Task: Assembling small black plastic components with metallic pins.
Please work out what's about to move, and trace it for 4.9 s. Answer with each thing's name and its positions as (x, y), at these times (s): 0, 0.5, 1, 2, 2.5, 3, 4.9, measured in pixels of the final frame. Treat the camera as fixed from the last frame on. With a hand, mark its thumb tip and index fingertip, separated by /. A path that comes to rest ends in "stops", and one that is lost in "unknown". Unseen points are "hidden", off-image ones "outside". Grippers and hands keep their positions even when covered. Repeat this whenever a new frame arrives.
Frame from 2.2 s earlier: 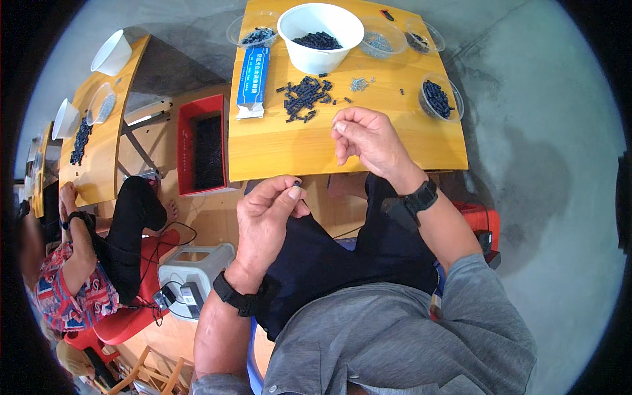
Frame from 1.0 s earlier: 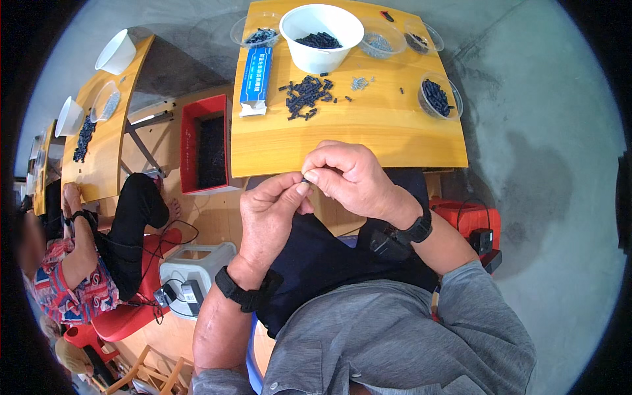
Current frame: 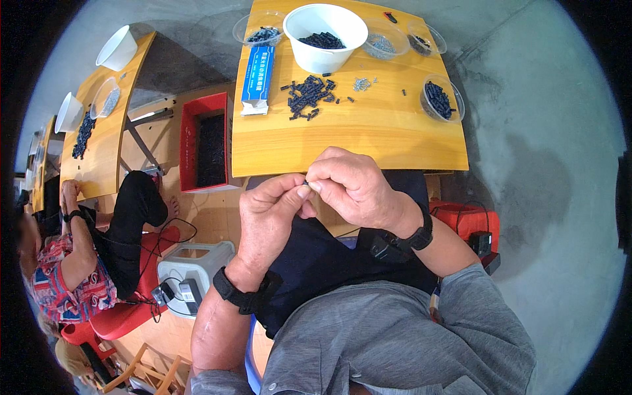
small black plastic insert: (338, 101) (338, 101) (338, 101) hidden hidden (327, 137) (306, 177)
right hand: (318, 184)/(315, 180) (317, 184)/(315, 178) (319, 189)/(315, 184) (351, 109)/(351, 104) (344, 107)/(342, 103) (335, 137)/(327, 136) (313, 165)/(310, 177)

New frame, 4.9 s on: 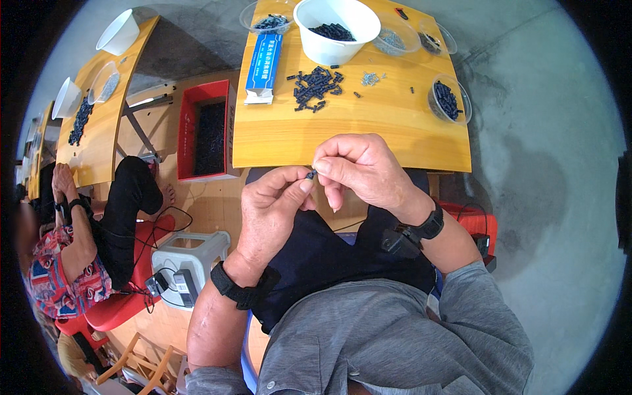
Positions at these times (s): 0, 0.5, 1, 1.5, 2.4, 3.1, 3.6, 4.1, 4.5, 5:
black plastic sleeve: (309, 177) (310, 178) (309, 179) (308, 183) hidden (317, 178) (283, 174) (297, 174) (295, 176) (309, 174)
small black plastic insert: (313, 172) (314, 173) (313, 174) hidden hidden (320, 174) (290, 171) (310, 172) (308, 172) (313, 173)
left hand: (307, 183)/(311, 174) (308, 183)/(313, 177) (307, 185)/(312, 179) (308, 186)/(316, 183) (313, 186)/(321, 180) (314, 183)/(323, 178) (282, 181)/(286, 170) (294, 181)/(302, 176) (295, 185)/(300, 171) (307, 181)/(312, 170)
right hand: (321, 161)/(317, 172) (320, 162)/(316, 175) (317, 164)/(315, 177) (312, 169)/(312, 182) (316, 173)/(312, 181) (328, 168)/(325, 151) outside/(433, 394) (415, 374)/(386, 326) (403, 327)/(387, 296) (341, 137)/(333, 187)

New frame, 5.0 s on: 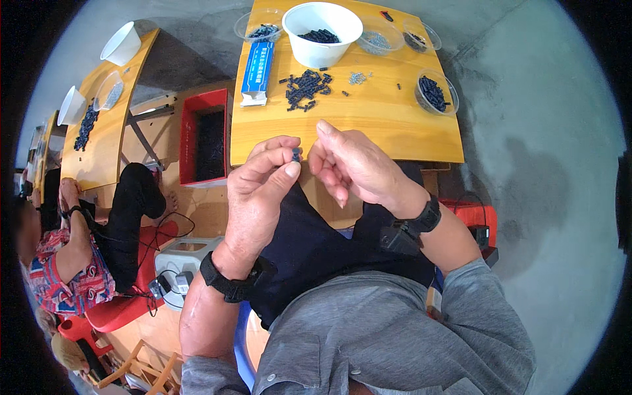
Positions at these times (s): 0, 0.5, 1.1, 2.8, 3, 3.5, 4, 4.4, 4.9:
left hand: (295, 166)/(299, 155) (295, 170)/(301, 160) (297, 174)/(306, 163) (290, 182)/(289, 174) (293, 182)/(291, 175) (294, 184)/(291, 177) stops
right hand: (323, 123)/(319, 172) (304, 124)/(304, 181) (295, 145)/(303, 187) (380, 92)/(380, 92) (326, 97)/(324, 97) (315, 98)/(315, 97) (329, 101)/(325, 95) stops

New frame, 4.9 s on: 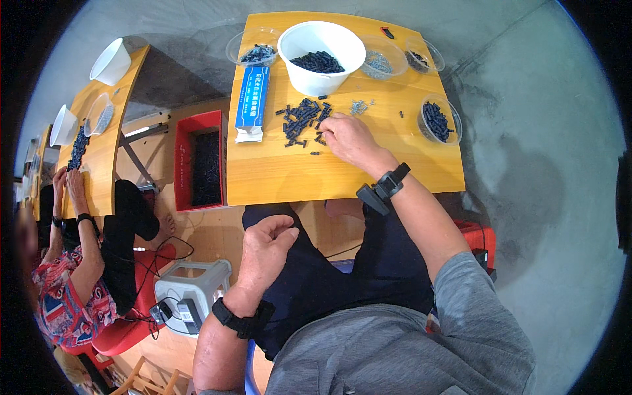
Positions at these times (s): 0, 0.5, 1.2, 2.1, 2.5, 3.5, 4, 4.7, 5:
black plastic sleeve: hidden hidden hidden (307, 129) (305, 173) (297, 232) (295, 230) (294, 227) (296, 222)
left hand: (295, 230)/(291, 222) (293, 233)/(291, 224) (293, 231)/(291, 223) (290, 228)/(288, 220) (283, 214)/(282, 201) (298, 238)/(302, 233) (294, 234)/(296, 230) (292, 233)/(296, 228) (293, 227)/(299, 224)
right hand: (328, 131)/(325, 129) (332, 123)/(329, 124) (309, 130)/(303, 127) (315, 131)/(312, 130) (317, 171)/(309, 172) (305, 229)/(303, 234) (367, 118)/(362, 114) (365, 117)/(365, 120) (371, 116)/(369, 116)

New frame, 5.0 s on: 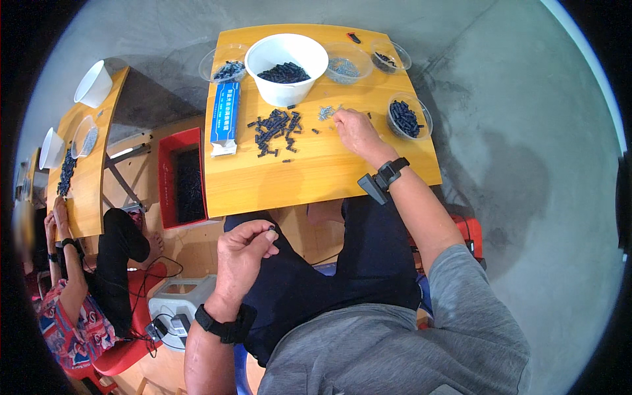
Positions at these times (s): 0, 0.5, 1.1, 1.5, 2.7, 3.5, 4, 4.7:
small metal pin: hidden hidden (277, 206) hidden (276, 224) hidden hidden hidden
right hand: (339, 121)/(338, 121) (333, 134)/(332, 131) (288, 204)/(278, 207) (281, 224)/(276, 225) (284, 227)/(283, 224) (286, 234)/(279, 234) (301, 170)/(298, 169) (297, 168)/(293, 170)

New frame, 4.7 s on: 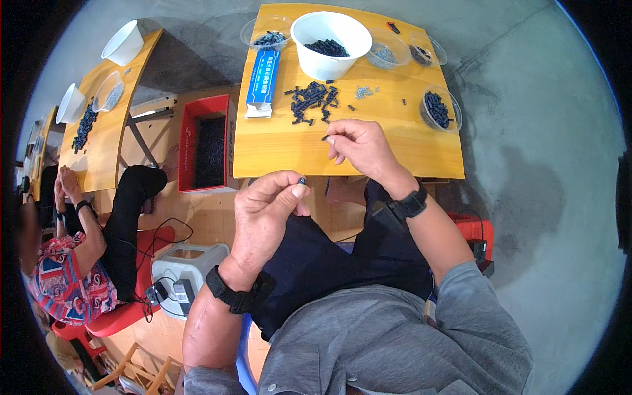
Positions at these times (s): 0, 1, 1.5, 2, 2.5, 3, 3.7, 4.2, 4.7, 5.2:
black plastic sleeve: (302, 181) (304, 182) (305, 184) (306, 190) (310, 193) (304, 186) (313, 197) hidden hidden hidden
small black plastic insert: (324, 138) (307, 176) (306, 181) (308, 187) (306, 183) (304, 180) hidden hidden hidden hidden
left hand: (299, 187)/(304, 183) (302, 187)/(308, 186) (302, 189)/(310, 188) (305, 192)/(313, 189) (309, 197)/(317, 191) (301, 191)/(306, 186) (312, 201)/(319, 193) (304, 207)/(317, 197) (300, 197)/(299, 186) (298, 200)/(296, 193)
right hand: (333, 138)/(328, 139) (317, 173)/(310, 171) (317, 180)/(308, 173) (316, 188)/(310, 184) (317, 192)/(311, 190) (320, 163)/(313, 178) (315, 172)/(309, 212) (305, 185)/(322, 216) (425, 106)/(434, 116) (434, 106)/(439, 108)

